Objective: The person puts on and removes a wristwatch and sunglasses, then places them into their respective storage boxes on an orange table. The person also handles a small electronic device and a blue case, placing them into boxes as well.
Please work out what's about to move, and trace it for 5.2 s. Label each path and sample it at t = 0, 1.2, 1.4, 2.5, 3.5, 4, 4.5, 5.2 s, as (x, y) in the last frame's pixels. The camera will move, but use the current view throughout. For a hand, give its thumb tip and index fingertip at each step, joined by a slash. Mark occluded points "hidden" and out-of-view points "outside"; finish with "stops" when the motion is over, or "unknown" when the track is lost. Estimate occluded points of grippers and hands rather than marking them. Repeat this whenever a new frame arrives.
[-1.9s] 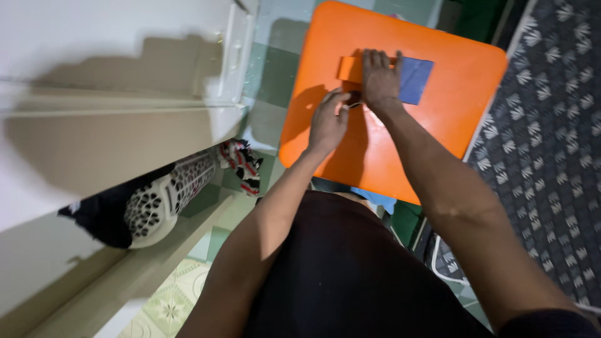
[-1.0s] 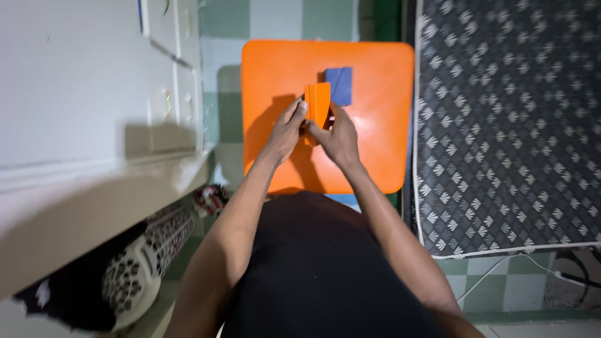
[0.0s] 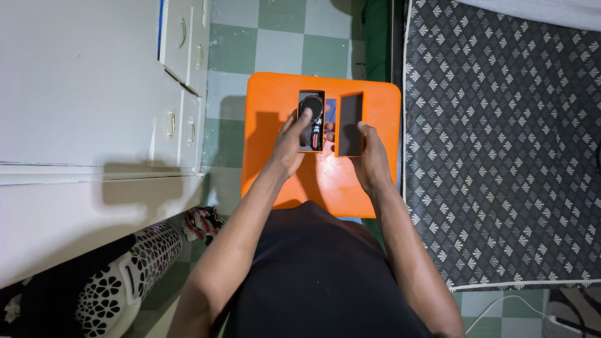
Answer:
orange watch box base: (311, 122) (280, 136) (275, 140) (294, 128) (295, 123) (278, 139) (270, 145) (271, 141)
orange watch box lid: (350, 125) (306, 127) (302, 112) stops
round black wristwatch: (312, 107) (276, 125) (271, 130) (293, 120) (307, 133) (325, 134) (312, 159) (310, 151)
left hand: (308, 108)/(325, 109) (287, 138)/(275, 126) (283, 143)/(274, 132) (286, 126)/(291, 125) (289, 126)/(292, 122) (279, 141)/(277, 143) (262, 154)/(258, 139) (285, 131)/(290, 122)
right hand: (362, 123)/(341, 122) (307, 128)/(306, 122) (298, 125)/(296, 123) (306, 130)/(312, 125) (322, 126)/(315, 128) (338, 130)/(325, 129) (325, 152)/(314, 151) (323, 143)/(308, 142)

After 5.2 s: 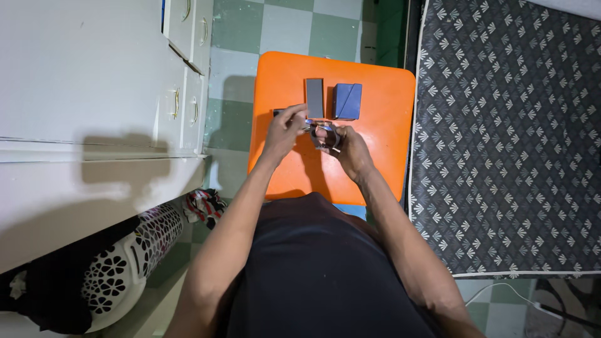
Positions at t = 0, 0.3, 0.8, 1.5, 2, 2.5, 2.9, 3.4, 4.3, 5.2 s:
round black wristwatch: (326, 138) (336, 126) (340, 128) (356, 114) (372, 111) (363, 121) (398, 147) (398, 145) (359, 185) (375, 173)
left hand: (300, 116)/(305, 106) (329, 120)/(326, 101) (352, 145)/(338, 127) (347, 118)/(352, 103) (362, 128)/(365, 96) (374, 136)/(380, 121) (422, 164)/(420, 118) (404, 146)/(395, 132) (342, 189)/(354, 160) (410, 162)/(429, 134)
right hand: (340, 130)/(324, 128) (351, 123)/(345, 126) (364, 119)/(359, 114) (370, 133)/(374, 110) (377, 136)/(383, 101) (389, 137)/(387, 106) (417, 140)/(410, 116) (463, 148)/(462, 112) (361, 194)/(365, 172) (386, 182)/(388, 162)

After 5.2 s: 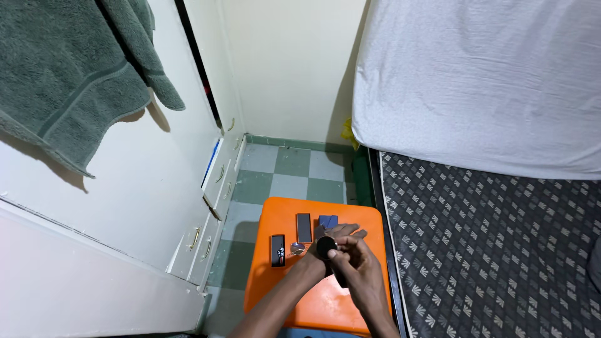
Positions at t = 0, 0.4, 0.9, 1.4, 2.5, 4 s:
round black wristwatch: (326, 247) (340, 239) (362, 228) (356, 229) (308, 216) (314, 239)
left hand: (359, 251)/(367, 230) (372, 237)/(375, 225) (392, 218)/(400, 203) (375, 212)/(379, 201) (355, 210)/(361, 205) (372, 224)/(378, 216)
right hand: (332, 251)/(335, 241) (353, 248)/(347, 236) (371, 245)/(375, 224) (364, 245)/(364, 219) (312, 243)/(324, 216) (327, 261)/(310, 258)

